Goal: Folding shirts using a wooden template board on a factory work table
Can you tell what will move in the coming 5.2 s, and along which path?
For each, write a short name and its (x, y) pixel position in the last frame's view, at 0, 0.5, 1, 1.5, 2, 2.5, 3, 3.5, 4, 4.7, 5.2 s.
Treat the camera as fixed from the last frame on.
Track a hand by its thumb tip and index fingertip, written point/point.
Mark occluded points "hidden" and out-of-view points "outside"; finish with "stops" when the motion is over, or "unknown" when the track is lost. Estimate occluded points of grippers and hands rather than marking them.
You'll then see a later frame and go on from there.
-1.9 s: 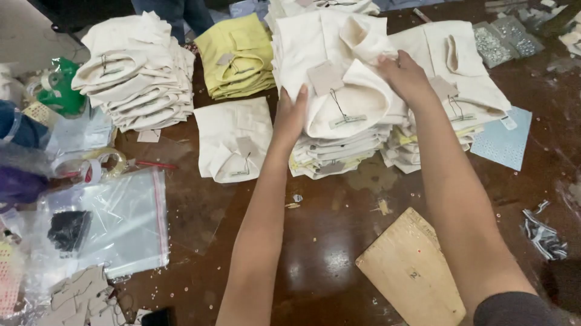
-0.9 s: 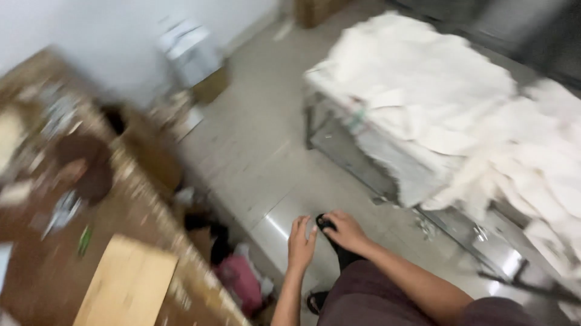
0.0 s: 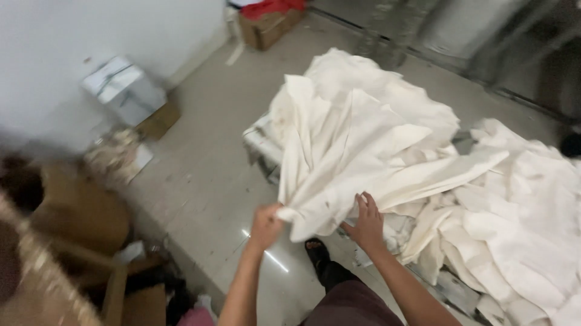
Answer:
cream shirt: (350, 158) (241, 299) outside outside outside outside outside outside outside outside outside
left hand: (283, 216)/(286, 222) outside outside outside outside outside outside outside outside outside outside
right hand: (341, 223)/(359, 195) (276, 299)/(265, 293) outside outside outside outside outside outside outside outside outside

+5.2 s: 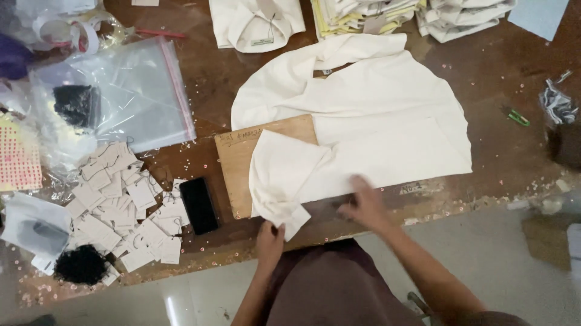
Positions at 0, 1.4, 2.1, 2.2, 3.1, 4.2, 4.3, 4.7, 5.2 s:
cream shirt: (359, 127) (359, 125) (352, 148) (349, 151) (349, 155) (368, 145) (367, 150) (369, 154) (346, 149)
left hand: (282, 224)/(276, 222) (284, 136)/(277, 133) (276, 183)/(276, 168) (270, 183)/(273, 166) (274, 188)/(274, 191) (440, 172)/(447, 150) (456, 174)/(457, 154) (442, 176)/(449, 168) (435, 173)/(424, 163)
right hand: (338, 210)/(349, 179) (444, 110)/(444, 105) (292, 78)/(297, 75) (339, 108)/(344, 108) (302, 157)/(304, 137) (445, 110)/(440, 94) (450, 112)/(448, 106) (428, 109)/(418, 99) (447, 134)/(433, 132)

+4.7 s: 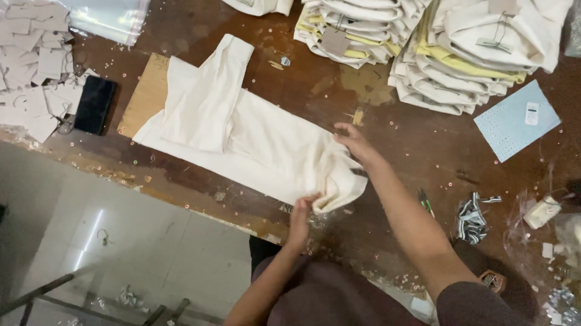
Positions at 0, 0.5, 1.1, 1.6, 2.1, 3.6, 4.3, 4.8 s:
cream shirt: (254, 140) (239, 125) (233, 126) (201, 114) (146, 97) (184, 137) (150, 130) (118, 78)
wooden folding board: (147, 95) (147, 95) (147, 95) (147, 95) (147, 95) (282, 185) (323, 156) (323, 156)
left hand: (301, 198)/(317, 198) (305, 196)/(303, 182) (270, 181)/(269, 176) (253, 185)/(255, 162) (118, 128)/(123, 131) (174, 183)/(163, 184) (147, 172)/(148, 176) (24, 46)/(2, 41)
right hand: (335, 135)/(337, 124) (340, 170)/(328, 160) (324, 130)/(325, 120) (277, 142)/(272, 139) (129, 82)/(120, 73) (299, 218)/(298, 223) (143, 165)/(154, 140) (120, 119)/(133, 98)

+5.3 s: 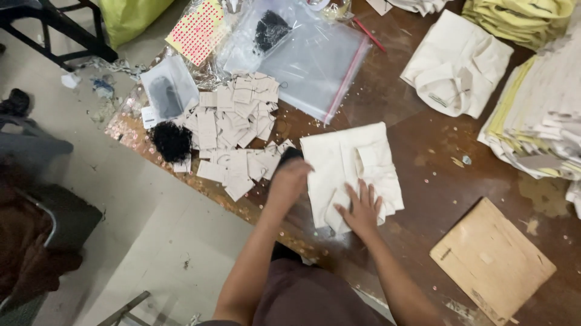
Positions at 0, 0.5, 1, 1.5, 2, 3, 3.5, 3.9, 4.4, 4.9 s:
cream shirt: (352, 177) (364, 186) (350, 175) (355, 183) (356, 184) (351, 181) (352, 178) (347, 177) (359, 192) outside
paper hang tag with string: (299, 174) (361, 241) (413, 277) (388, 264) (378, 262) (355, 259) (359, 255) (382, 195) (387, 210) outside
left hand: (311, 172)/(313, 171) (371, 256)/(370, 249) (351, 228)/(352, 224) (367, 239)/(370, 237) (353, 215)/(355, 218) (369, 249)/(378, 234) (373, 243)/(373, 231) (323, 222)/(309, 213) (397, 219)/(379, 196) outside
right hand: (336, 206)/(347, 186) (407, 246)/(403, 249) (382, 254)/(381, 245) (362, 238)/(358, 233) (368, 264)/(362, 255) (371, 243)/(369, 237) (374, 246)/(374, 244) (379, 222)/(380, 221) (409, 198)/(410, 198) unknown

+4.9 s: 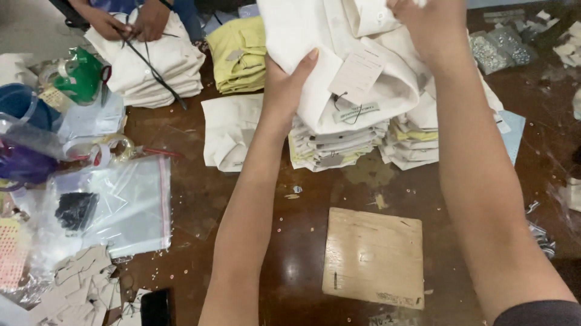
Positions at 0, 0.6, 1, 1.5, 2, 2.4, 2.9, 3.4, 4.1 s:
cream shirt: (340, 54) (338, 61) (329, 75) (329, 75) hidden hidden hidden hidden hidden
cream shirt: hidden hidden hidden outside outside outside outside outside (354, 308)
paper hang tag with string: (356, 79) (347, 64) (347, 64) hidden hidden hidden hidden hidden hidden
left hand: (319, 53)/(276, 43) (319, 59)/(308, 54) (296, 210)/(290, 190) outside outside outside outside outside outside

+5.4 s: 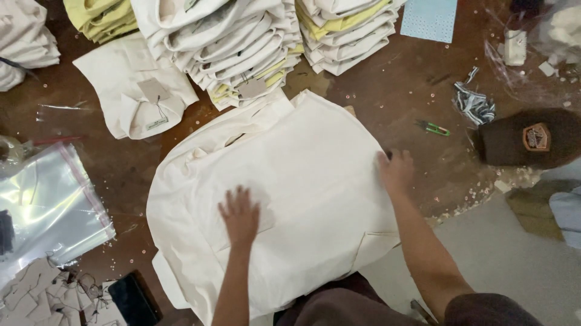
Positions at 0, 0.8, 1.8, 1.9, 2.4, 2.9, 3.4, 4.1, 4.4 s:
cream shirt: (277, 204) (279, 205) (288, 202) (289, 207) (289, 219) (277, 198) (262, 210) (276, 191) (272, 188)
wooden folding board: (350, 111) (443, 103) (196, 249) stops
left hand: (253, 204)/(243, 190) (220, 280)/(214, 270) outside outside outside outside outside/(198, 325) (205, 273)/(204, 279) (169, 194)/(151, 190)
right hand: (382, 154)/(389, 155) (489, 166)/(492, 156) (384, 279)/(393, 277) (379, 277)/(379, 273) (372, 250)/(382, 245) (358, 231)/(373, 219) outside/(218, 323) (343, 173)/(332, 163) (300, 109)/(296, 86)

